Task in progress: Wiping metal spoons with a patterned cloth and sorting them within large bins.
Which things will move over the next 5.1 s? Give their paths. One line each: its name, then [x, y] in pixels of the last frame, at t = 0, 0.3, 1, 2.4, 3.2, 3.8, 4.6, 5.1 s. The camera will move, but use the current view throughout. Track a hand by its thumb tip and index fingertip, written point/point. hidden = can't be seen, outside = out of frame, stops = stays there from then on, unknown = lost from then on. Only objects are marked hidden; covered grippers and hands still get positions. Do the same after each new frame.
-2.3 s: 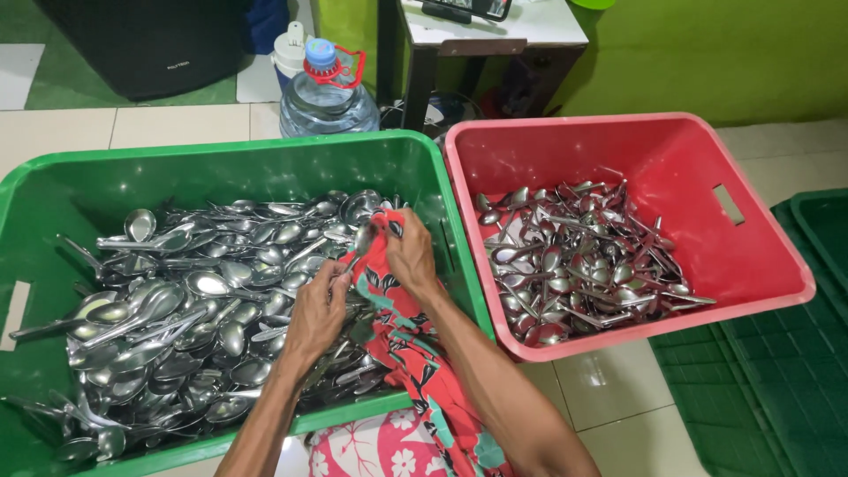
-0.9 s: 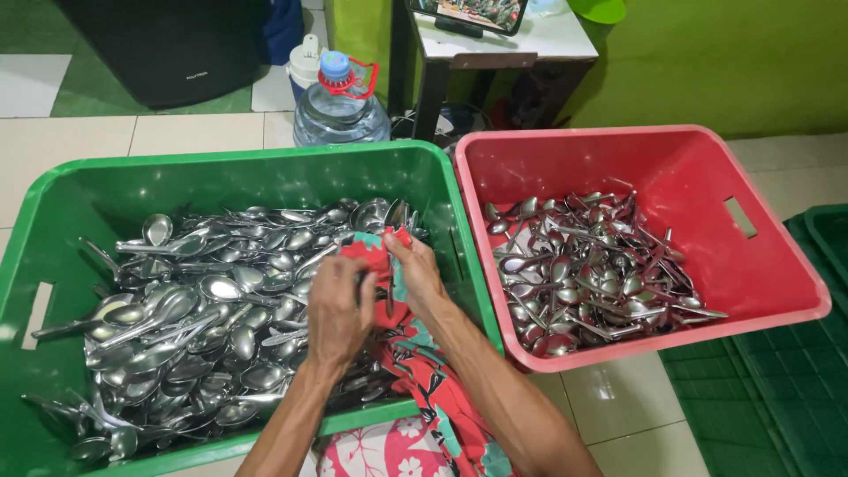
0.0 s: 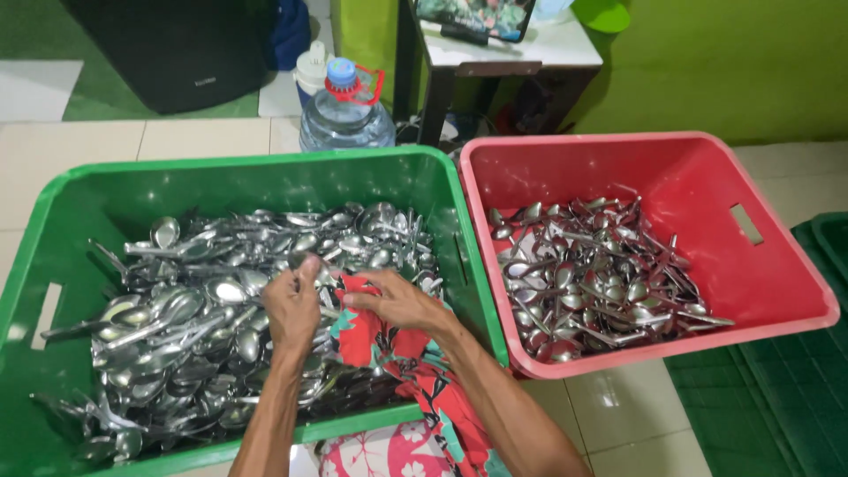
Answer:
red floral cloth: [417, 364] [418, 369] [417, 341] [414, 357] [422, 370] [421, 362] [422, 356] [419, 353]
metal spoon: [322, 269] [306, 275] hidden hidden hidden hidden hidden hidden
metal spoon: hidden hidden hidden [315, 269] [348, 273] [346, 265] [370, 265] [370, 270]
left hand: [313, 263]/[312, 300] [287, 264]/[302, 269] [331, 282]/[337, 278] [336, 268]/[340, 254] [341, 284]/[361, 295] [342, 285]/[352, 276] [345, 290]/[363, 283] [356, 288]/[367, 279]
right hand: [344, 303]/[349, 307] [358, 303]/[362, 309] [443, 227]/[434, 234] [374, 262]/[377, 278] [356, 277]/[349, 268] [376, 255]/[374, 249] [405, 235]/[404, 230] [407, 233]/[406, 227]

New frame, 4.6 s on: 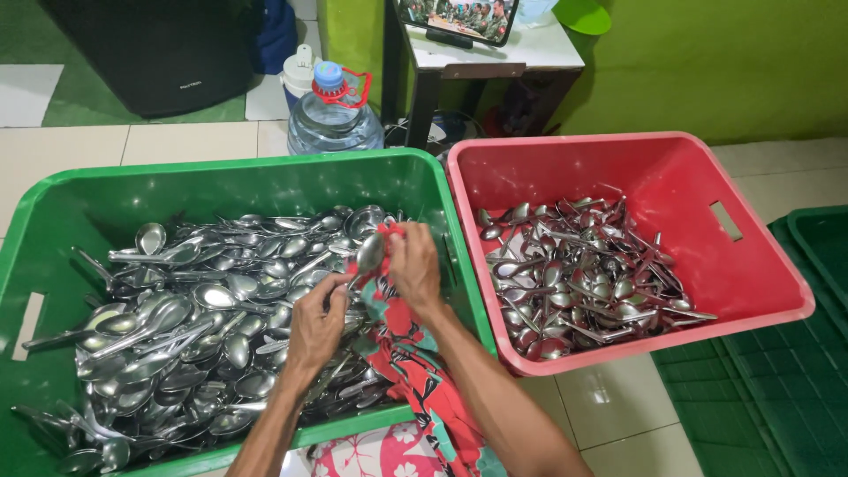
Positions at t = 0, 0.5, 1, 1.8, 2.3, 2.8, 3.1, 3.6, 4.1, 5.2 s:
red floral cloth: [413, 358] [411, 355] [403, 352] [410, 361] [418, 373] [422, 386] [433, 379] [424, 372] [417, 377] [424, 386]
metal spoon: [360, 268] [361, 273] [352, 255] [362, 260] [339, 291] [327, 277] [300, 281] [286, 287] [252, 295] hidden
left hand: [336, 294]/[354, 286] [347, 291]/[358, 282] [343, 282]/[345, 271] [358, 283]/[357, 286] [315, 252]/[341, 244] [320, 250]/[346, 251] [271, 254]/[302, 249] [238, 250]/[263, 253] [203, 275]/[231, 268] [389, 249]/[400, 249]
right hand: [395, 238]/[394, 233] [397, 236]/[396, 230] [344, 263]/[356, 233] [353, 264]/[361, 266] [326, 289]/[344, 319] [334, 283]/[330, 262] [315, 321]/[306, 284] [317, 329]/[328, 315] [359, 259]/[361, 275] [376, 270]/[374, 264]

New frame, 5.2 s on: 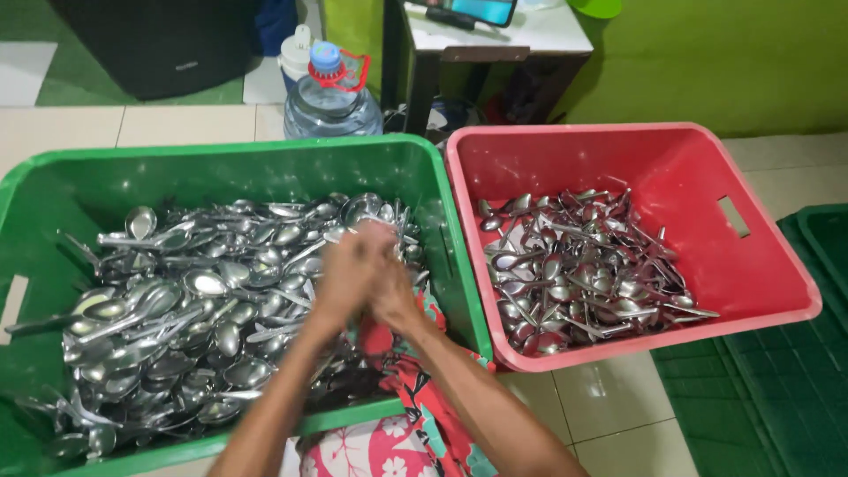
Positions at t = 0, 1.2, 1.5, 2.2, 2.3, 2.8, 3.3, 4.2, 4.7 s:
red floral cloth: [417, 378] [404, 335] [403, 336] [406, 346] [406, 346] [407, 347] [412, 349] stops
metal spoon: hidden hidden hidden [298, 287] [303, 290] [336, 236] [358, 256] [356, 259] [352, 253]
left hand: [383, 239]/[395, 239] [345, 262]/[350, 250] [335, 263]/[337, 251] [302, 301]/[299, 312] [312, 303]/[303, 306] [325, 269]/[336, 283] [345, 275]/[351, 293] [344, 279]/[351, 294] [326, 274]/[344, 286]
right hand: [370, 260]/[369, 254] [397, 237]/[395, 217] [397, 239]/[395, 220] [389, 241]/[385, 227] [388, 237]/[386, 227] [371, 244]/[368, 225] [370, 243]/[372, 233] [366, 239]/[372, 233] [398, 224]/[395, 210]

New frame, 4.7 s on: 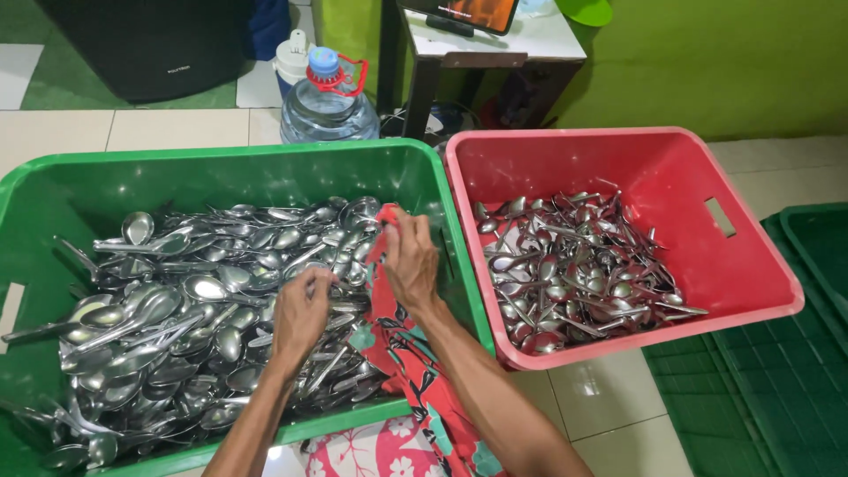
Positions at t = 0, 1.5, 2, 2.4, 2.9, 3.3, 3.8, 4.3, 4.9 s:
red floral cloth: [411, 355] [407, 362] [404, 361] [404, 361] [397, 359] [415, 376] [408, 368] [401, 354] [409, 352]
metal spoon: [347, 258] [349, 246] [370, 253] [330, 253] [307, 287] [307, 259] [266, 262] [333, 234] [347, 238]
left hand: [321, 279]/[340, 291] [348, 299]/[344, 267] [367, 287]/[344, 300] [311, 218]/[340, 215] [269, 219]/[312, 236] [286, 221]/[312, 224] [233, 225]/[257, 230] [331, 244]/[345, 253] [345, 248]/[353, 252]
right hand: [393, 230]/[391, 215] [350, 258]/[354, 255] [357, 240]/[363, 255] [329, 273]/[341, 290] [359, 245]/[348, 235] [312, 291]/[304, 282] [326, 299]/[315, 288] [389, 243]/[377, 240] [415, 221]/[415, 207]

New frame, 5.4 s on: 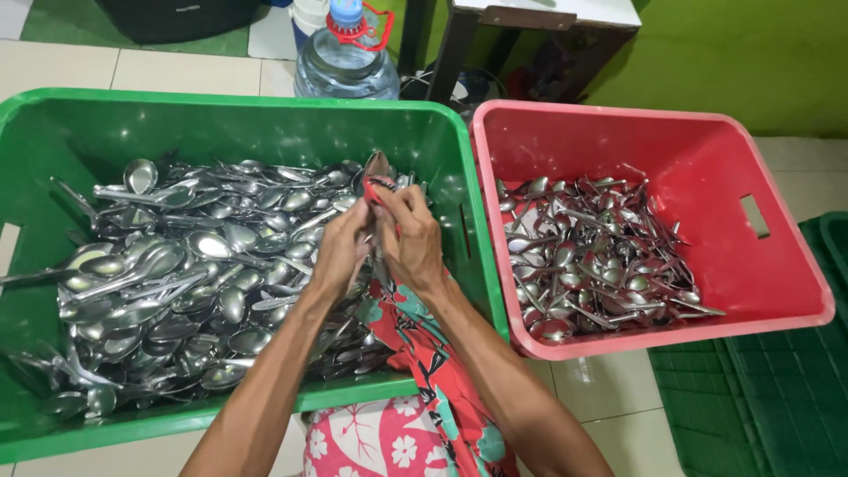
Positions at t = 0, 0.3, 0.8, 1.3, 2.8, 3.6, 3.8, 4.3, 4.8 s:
red floral cloth: [424, 347] [426, 354] [420, 342] [423, 344] [423, 371] [421, 342] [417, 341] [419, 344] [422, 353]
metal spoon: [374, 192] [338, 214] [365, 241] [327, 252] [277, 201] hidden hidden hidden hidden
metal spoon: hidden hidden hidden hidden hidden hidden hidden [317, 227] [330, 240]
left hand: [362, 207]/[377, 198] [340, 199]/[346, 204] [360, 208]/[362, 184] [298, 191]/[332, 195] [218, 206]/[234, 200] [305, 250]/[307, 243] [301, 267]/[298, 249] [318, 244]/[312, 244] [323, 239]/[325, 244]
right hand: [379, 212]/[369, 193] [352, 260]/[341, 252] [353, 242]/[361, 265] [385, 223]/[378, 210] [349, 276]/[348, 273] [414, 211]/[423, 202] [412, 212]/[419, 204] [394, 216]/[392, 204] [351, 264]/[345, 248]

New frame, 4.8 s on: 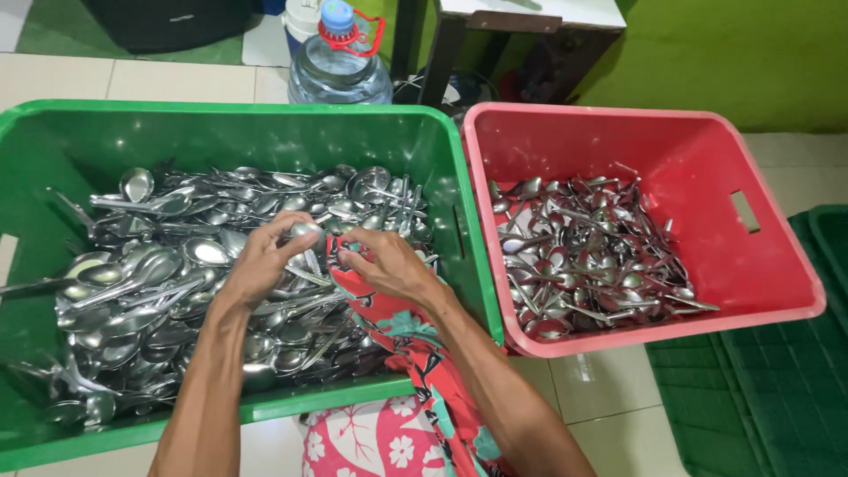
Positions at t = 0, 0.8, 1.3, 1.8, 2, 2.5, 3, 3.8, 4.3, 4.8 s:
metal spoon: [322, 237] [294, 236] [358, 197] [333, 206] [317, 226] [360, 234] [360, 243] [374, 240] [322, 250] [323, 251]
left hand: [315, 236]/[317, 241] [271, 214]/[272, 233] [367, 250]/[377, 253] [350, 216]/[367, 215] [317, 217]/[336, 209] [357, 250]/[360, 272] [352, 247]/[358, 256] [343, 234]/[337, 240] [276, 218]/[300, 214] [297, 220]/[326, 216]
right hand: [343, 260]/[337, 245] [374, 257]/[362, 243] [367, 228]/[366, 218] [352, 240]/[349, 230] [353, 241]/[358, 225] [392, 208]/[387, 199] [367, 227]/[373, 217] [357, 237]/[366, 247] [370, 223]/[367, 215] [322, 268]/[325, 249]

